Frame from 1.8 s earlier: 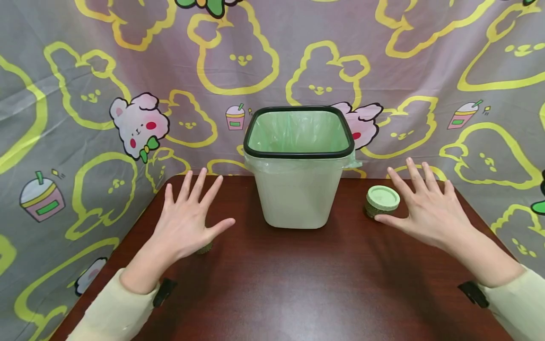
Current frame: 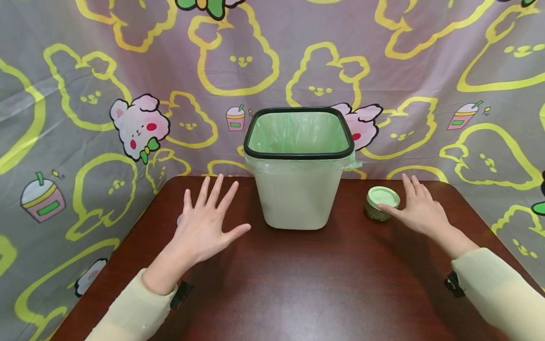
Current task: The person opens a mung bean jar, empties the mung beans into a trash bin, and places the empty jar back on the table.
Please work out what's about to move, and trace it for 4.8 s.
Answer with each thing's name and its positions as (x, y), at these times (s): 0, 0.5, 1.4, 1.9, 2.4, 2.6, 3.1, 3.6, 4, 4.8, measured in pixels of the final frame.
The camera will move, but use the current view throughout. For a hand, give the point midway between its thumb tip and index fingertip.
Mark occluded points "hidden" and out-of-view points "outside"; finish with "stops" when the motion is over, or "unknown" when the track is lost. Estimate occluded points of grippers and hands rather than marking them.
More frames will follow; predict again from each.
clear wide jar of mung beans: (380, 210) (380, 210) (380, 210) (380, 210) (379, 210) (379, 210) (382, 206) (388, 197) (391, 198) (394, 201)
light green jar lid: (383, 197) (383, 197) (384, 198) (383, 198) (383, 197) (383, 198) (384, 194) (387, 183) stops
right hand: (393, 189) (394, 196) (385, 204) (383, 206) (382, 206) (383, 205) (384, 202) (390, 193) stops

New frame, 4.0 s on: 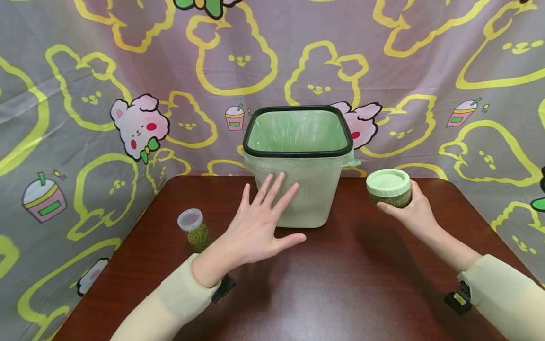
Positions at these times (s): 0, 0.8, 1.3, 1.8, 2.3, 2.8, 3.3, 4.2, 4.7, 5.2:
clear wide jar of mung beans: (390, 196) (393, 199) (388, 202) (380, 205) (374, 207) (369, 207) (367, 209) stops
light green jar lid: (388, 181) (388, 181) (380, 186) (369, 191) (359, 198) (354, 197) (350, 201) (347, 205) stops
left hand: (301, 210) (318, 208) unknown
right hand: (390, 191) (389, 192) (381, 197) (371, 202) (364, 206) (359, 208) (356, 211) (353, 213) stops

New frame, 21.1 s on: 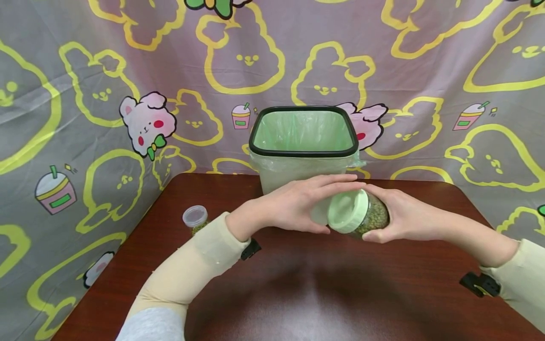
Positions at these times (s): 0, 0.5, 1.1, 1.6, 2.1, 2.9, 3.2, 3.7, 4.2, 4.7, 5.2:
light green jar lid: (347, 210) (347, 209) (348, 207) (346, 210) (345, 208) (333, 202) (316, 202) (290, 223) (277, 240) (270, 252) (266, 256)
left hand: (347, 211) (349, 211) (350, 207) (350, 211) (349, 211) (336, 201) (319, 202) (292, 224) (280, 241) (271, 253) (267, 258)

